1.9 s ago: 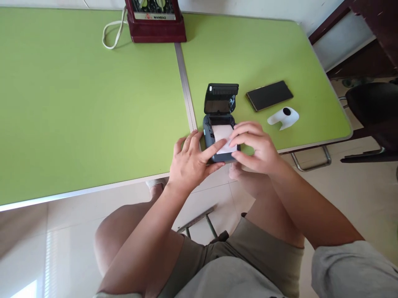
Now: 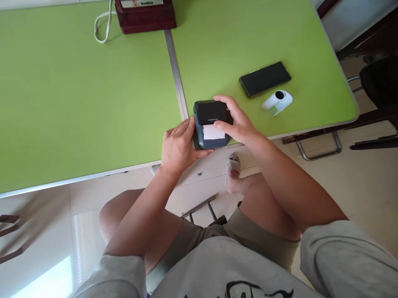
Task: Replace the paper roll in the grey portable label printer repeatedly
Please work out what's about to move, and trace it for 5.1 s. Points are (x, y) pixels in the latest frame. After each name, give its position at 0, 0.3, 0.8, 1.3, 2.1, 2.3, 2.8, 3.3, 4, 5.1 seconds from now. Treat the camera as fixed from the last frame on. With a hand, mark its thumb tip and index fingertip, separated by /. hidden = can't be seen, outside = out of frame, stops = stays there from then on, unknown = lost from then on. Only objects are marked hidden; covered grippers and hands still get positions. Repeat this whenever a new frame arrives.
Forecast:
white paper roll with small core: (214, 132) (214, 132) (211, 118) (209, 118) (255, 97) (249, 98) (236, 98) stops
white paper roll with wide black core: (277, 99) (277, 99) (277, 99) (277, 99) (277, 99) (277, 99) (277, 99) (278, 98) (215, 107) (214, 129)
left hand: (215, 148)/(195, 117) (213, 149)/(193, 116) (213, 151)/(194, 117) (214, 147)/(192, 116) (216, 148)/(193, 116) (216, 149)/(192, 116) (214, 148)/(192, 116) (216, 148)/(192, 116) (215, 148)/(194, 117) (212, 149)/(207, 127)
right hand: (212, 123)/(211, 100) (216, 108)/(220, 95) (213, 116)/(207, 110) (214, 119)/(202, 110) (237, 91)/(245, 103) (234, 97)/(242, 102) (227, 108)/(234, 87) (266, 105)/(279, 84) (220, 114)/(209, 102) (241, 96)/(243, 106)

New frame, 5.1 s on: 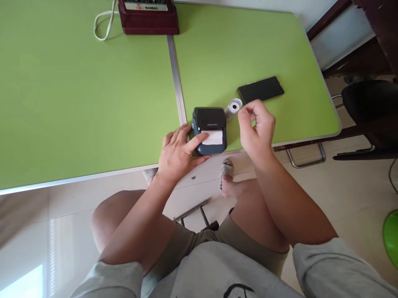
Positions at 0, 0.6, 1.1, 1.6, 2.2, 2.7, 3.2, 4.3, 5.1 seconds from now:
white paper roll with small core: (233, 108) (233, 108) (233, 108) (233, 108) (233, 108) (233, 108) (233, 108) (234, 108) (232, 120)
white paper roll with wide black core: (212, 137) (212, 137) (212, 137) (212, 137) (212, 137) (210, 126) hidden hidden (260, 120)
left hand: (208, 155)/(205, 134) (208, 156)/(202, 127) (213, 153)/(190, 123) stops
right hand: (239, 108)/(241, 118) (214, 123)/(233, 135) (220, 114)/(230, 137) (214, 124)/(225, 138) (212, 110)/(216, 113) (212, 126)/(205, 119) unknown

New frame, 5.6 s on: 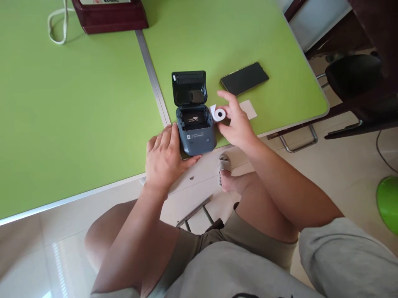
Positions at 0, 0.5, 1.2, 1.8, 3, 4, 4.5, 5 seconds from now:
white paper roll with small core: (219, 114) (217, 110) (224, 97) (195, 120) (201, 135) stops
left hand: (205, 152)/(176, 123) (204, 152)/(176, 123) (202, 150)/(177, 123) (204, 152)/(177, 124) (200, 154)/(193, 131) (204, 153)/(176, 123) stops
right hand: (211, 121)/(214, 93) (215, 122)/(213, 98) (214, 106)/(213, 83) (202, 117)/(196, 117) (213, 100)/(215, 91) (209, 106)/(209, 107) (203, 121)/(201, 101) (208, 103)/(205, 88)

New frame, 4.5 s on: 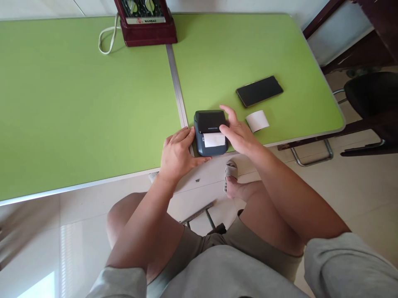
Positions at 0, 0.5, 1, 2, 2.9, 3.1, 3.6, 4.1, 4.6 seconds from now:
white paper roll with small core: (214, 139) (214, 139) (211, 127) (282, 108) (288, 107) stops
white paper roll with wide black core: (257, 121) (257, 121) (257, 121) (257, 121) (244, 125) (243, 128) (239, 113) (215, 115) (211, 124)
right hand: (218, 127)/(217, 108) (225, 112)/(223, 98) (218, 128)/(207, 121) (270, 114)/(282, 104) (235, 133)/(238, 117) (233, 134)/(241, 126) (234, 117)/(240, 112) (213, 122)/(216, 117) (218, 123)/(214, 125)

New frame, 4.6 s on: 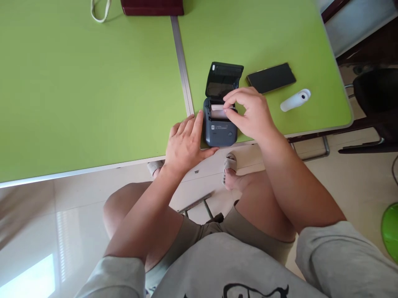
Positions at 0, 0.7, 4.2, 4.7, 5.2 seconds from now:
white paper roll with wide black core: (220, 110) (223, 119) (216, 131) stops
left hand: (220, 146)/(202, 112) (215, 147)/(216, 125) (220, 147)/(212, 117) unknown
right hand: (226, 110)/(222, 113) (250, 83)/(250, 69) unknown

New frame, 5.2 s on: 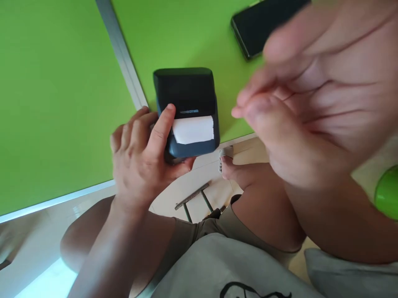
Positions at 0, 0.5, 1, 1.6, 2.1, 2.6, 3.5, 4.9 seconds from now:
white paper roll with small core: (330, 51) (330, 51) (330, 51) (330, 51) (330, 51) (330, 51) (316, 55) (285, 53)
white paper roll with wide black core: (193, 129) (193, 129) (193, 129) (193, 129) (191, 107) (272, 62) (250, 48) (250, 48)
left hand: (196, 156)/(170, 103) (197, 153)/(160, 102) (198, 152)/(162, 103) (199, 153)/(160, 104) stops

